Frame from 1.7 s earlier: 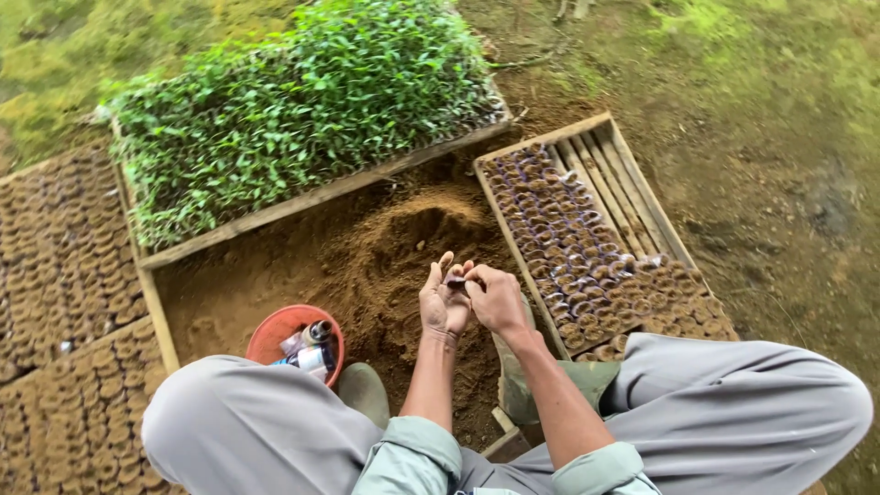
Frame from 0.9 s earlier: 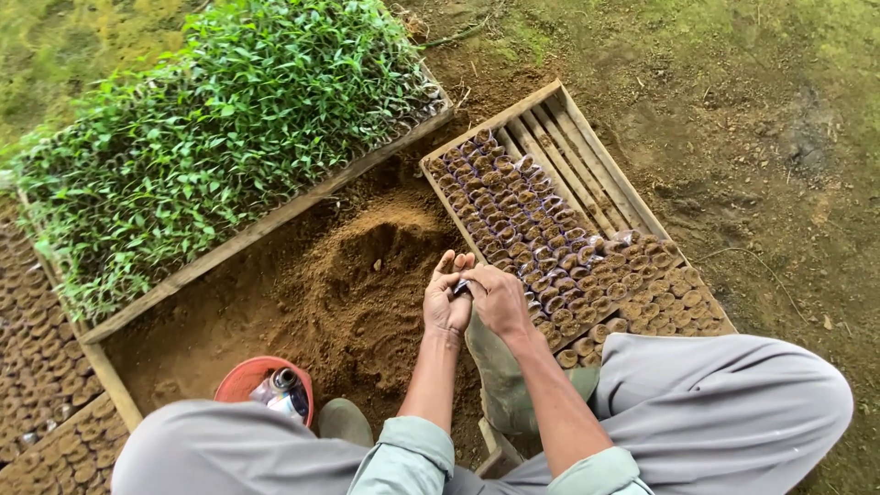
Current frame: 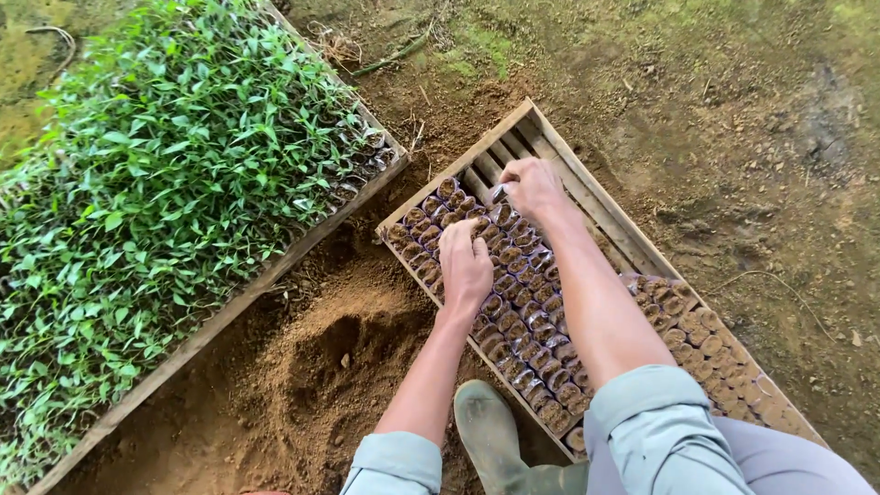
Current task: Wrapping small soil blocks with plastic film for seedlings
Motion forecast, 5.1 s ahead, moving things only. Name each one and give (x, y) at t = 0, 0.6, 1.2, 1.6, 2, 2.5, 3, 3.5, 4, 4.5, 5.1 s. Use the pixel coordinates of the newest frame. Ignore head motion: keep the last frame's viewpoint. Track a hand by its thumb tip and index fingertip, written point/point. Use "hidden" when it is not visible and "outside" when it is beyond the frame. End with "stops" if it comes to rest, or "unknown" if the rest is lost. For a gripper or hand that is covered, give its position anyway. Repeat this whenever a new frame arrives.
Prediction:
small translucent plastic seedling bag: hidden hidden hidden hidden hidden hidden hidden hidden outside (297, 493) (365, 480)
left hand: (478, 242)/(478, 222) (477, 238)/(475, 218) (470, 249)/(465, 226) (417, 353)/(411, 337) (397, 424)/(399, 420) (355, 468)/(357, 458) (319, 489)/(329, 482) (303, 494)/(301, 485) (329, 468)/(314, 458) outside/(309, 493) (355, 474)/(355, 471)
right hand: (506, 191)/(498, 190) (499, 196)/(492, 199) (502, 202)/(478, 201) (472, 194)/(456, 187) (395, 358)/(380, 364) (355, 434)/(377, 426) outside/(260, 490) outside outside (310, 485)/(312, 481) (366, 470)/(379, 479)

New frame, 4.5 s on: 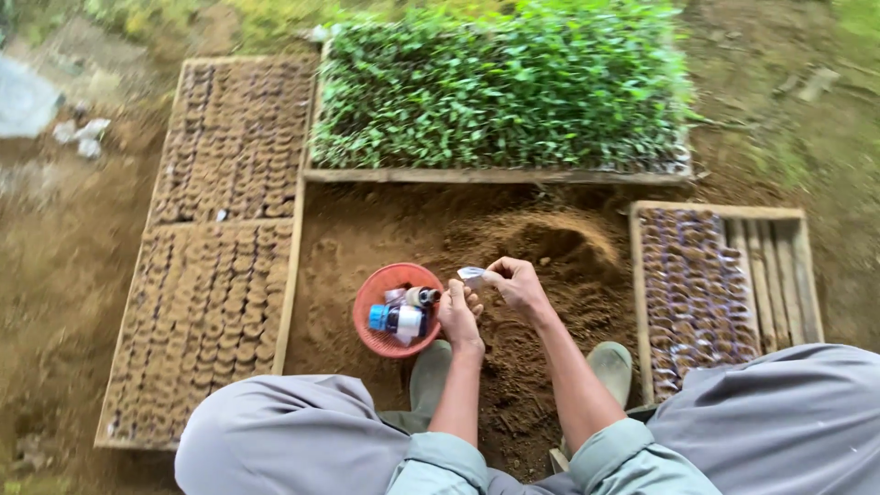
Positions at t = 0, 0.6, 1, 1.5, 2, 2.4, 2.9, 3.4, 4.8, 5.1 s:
small translucent plastic seedling bag: (472, 275) (534, 296) (543, 288) (525, 291) (534, 300) (536, 299) (534, 299) (531, 302) (540, 290) (539, 292)
left hand: (450, 281)/(463, 288) (525, 290)/(527, 288) (523, 283)/(529, 292) (519, 287)/(520, 283) (537, 305)/(544, 288) (527, 306)/(521, 274) (523, 296)/(521, 279) (535, 299)/(534, 303) (536, 303)/(541, 295) (539, 301)/(532, 290)
right hand: (484, 277)/(486, 277) (551, 285)/(545, 301) (555, 288)/(553, 291) (525, 318)/(523, 312) (540, 305)/(536, 292) (543, 303)/(542, 300) (541, 303)/(542, 303) (530, 310)/(533, 308) (543, 297)/(540, 295) (544, 299)/(541, 295)

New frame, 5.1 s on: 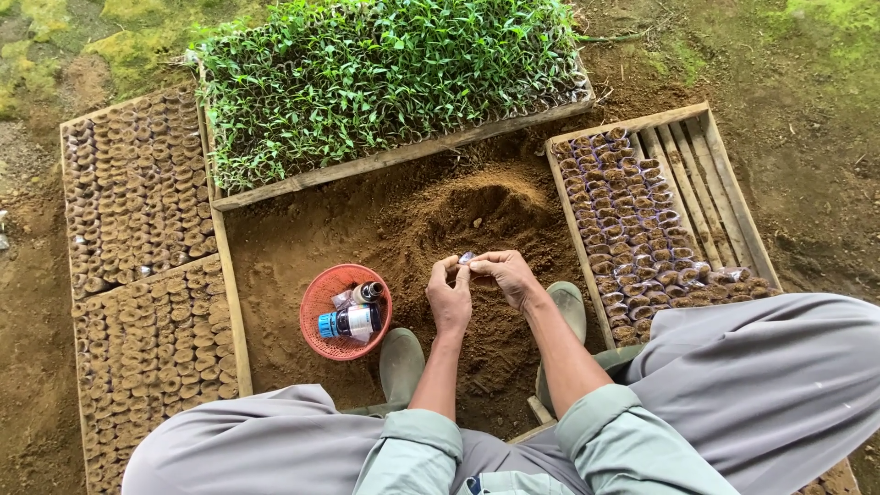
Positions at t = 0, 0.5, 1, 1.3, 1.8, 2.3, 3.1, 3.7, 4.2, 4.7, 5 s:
small translucent plastic seedling bag: (465, 260) (465, 265) (461, 268) (462, 265) (463, 269) (460, 270) (461, 272) (448, 267) (442, 270) (434, 268) (439, 264)
left hand: (466, 269)/(458, 260) (456, 269)/(448, 260) (452, 279)/(459, 266) (465, 281)/(456, 259) (455, 278)/(455, 275) (466, 279)/(452, 268) (460, 279)/(459, 283) (448, 276)/(453, 277) (434, 275)/(438, 276) (425, 275)/(430, 275) (434, 270)/(439, 272)
right hand: (471, 265)/(468, 262) (474, 264)/(472, 263) (470, 272)/(466, 269) (473, 271)/(468, 269) (471, 273)/(467, 274) (471, 272)/(468, 273) (472, 274)/(470, 276) (452, 271)/(457, 271) (454, 249)/(454, 236) (452, 294)/(451, 295) (459, 265)/(458, 261)

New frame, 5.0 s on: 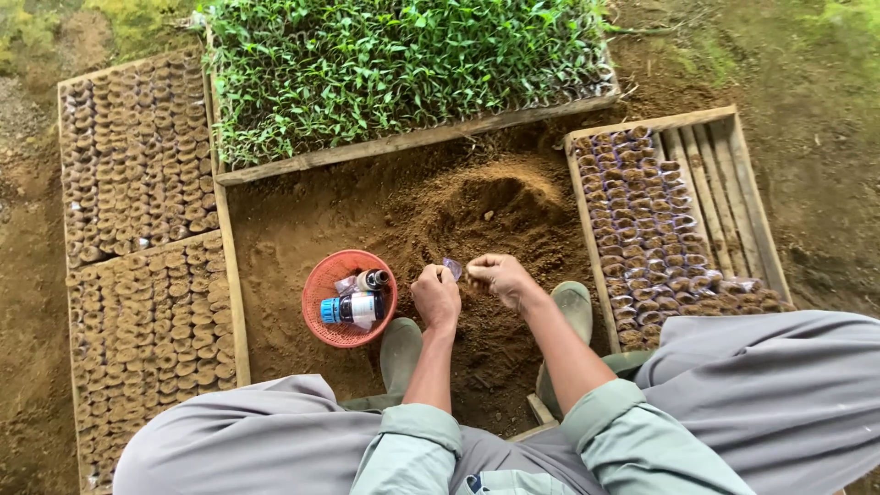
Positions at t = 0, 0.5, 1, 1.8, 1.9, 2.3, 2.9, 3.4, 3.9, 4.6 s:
small translucent plastic seedling bag: (451, 268) (460, 269) (462, 270) (469, 276) (470, 276) (471, 270) (474, 279) (463, 276) (460, 277) (455, 277)
left hand: (445, 273)/(450, 276) (461, 274)/(463, 276) (464, 275)/(469, 279) (468, 277)/(472, 279) (469, 277)/(473, 280) (451, 272)/(453, 272) (463, 274)/(468, 270) (449, 271)/(449, 271) (454, 272)/(460, 268) (441, 271)/(454, 265)
right hand: (470, 270)/(469, 266) (473, 268)/(467, 262) (475, 284)/(463, 271) (475, 278)/(474, 271) (473, 280)/(472, 275) (479, 269)/(476, 267) (479, 270)/(476, 263) (467, 285)/(467, 280) (467, 288)/(465, 283) (460, 268)/(464, 275)

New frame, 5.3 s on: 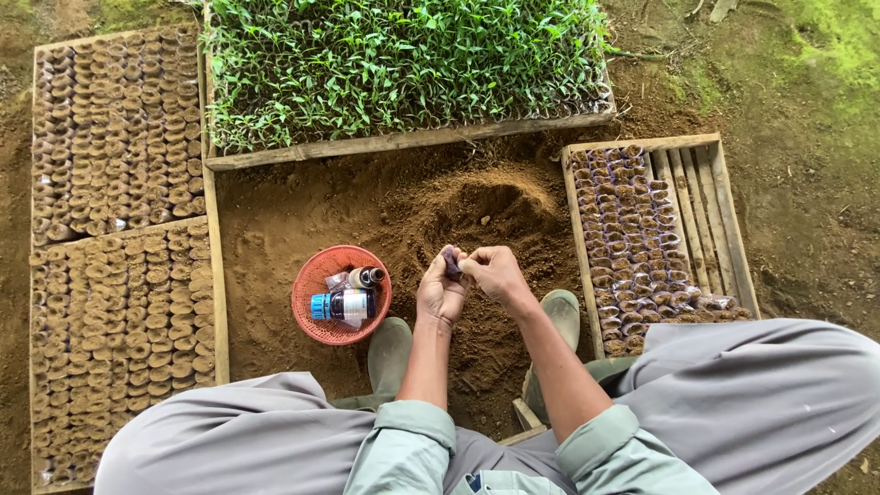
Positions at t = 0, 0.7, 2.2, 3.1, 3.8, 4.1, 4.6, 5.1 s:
small translucent plastic seedling bag: (452, 264) (417, 275) (453, 270) (462, 275) (466, 279) (470, 278) (463, 263) (461, 274)
left hand: (438, 254)/(446, 246) (397, 263)/(410, 256) (431, 255)/(448, 254) (450, 259)/(459, 264) (460, 261)/(464, 267) (459, 257)/(462, 263) (448, 253)/(453, 247) (452, 260)/(458, 256)
right hand: (462, 268)/(465, 274) (436, 273)/(441, 273) (470, 260)/(460, 245) (473, 271)/(460, 250) (469, 270)/(457, 255) (461, 262)/(459, 260) (461, 271)/(463, 263) (464, 281)/(462, 280)

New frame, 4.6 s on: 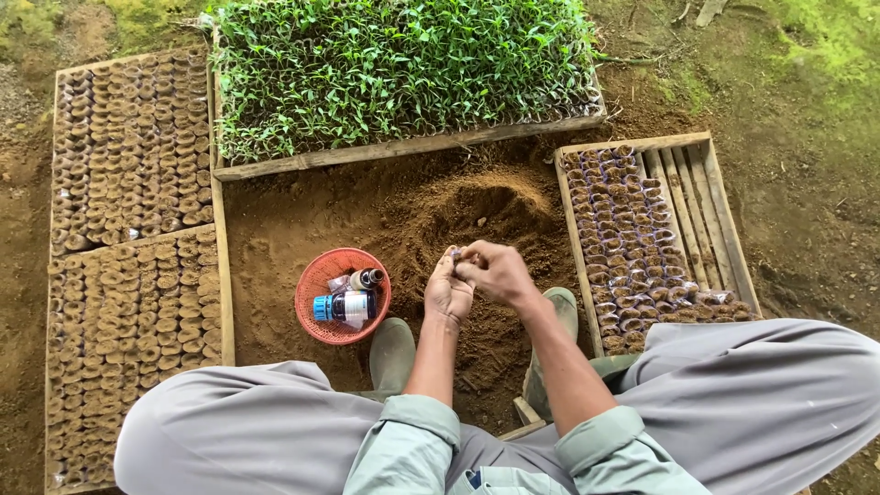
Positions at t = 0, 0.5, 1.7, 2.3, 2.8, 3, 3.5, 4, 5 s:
left hand: (446, 254)/(450, 247) (450, 261)/(456, 257) (427, 249)/(435, 238) (436, 248)/(443, 238) (436, 250)/(444, 240) (437, 249)/(445, 240) (438, 250)/(445, 242) (446, 249)/(454, 243) (426, 249)/(441, 244)
right hand: (460, 268)/(461, 260) (462, 278)/(460, 278) (478, 259)/(478, 259) (469, 240)/(464, 242) (467, 241)/(462, 247) (464, 239)/(460, 245) (456, 243)/(453, 237) (461, 254)/(458, 251) (460, 309)/(459, 304)

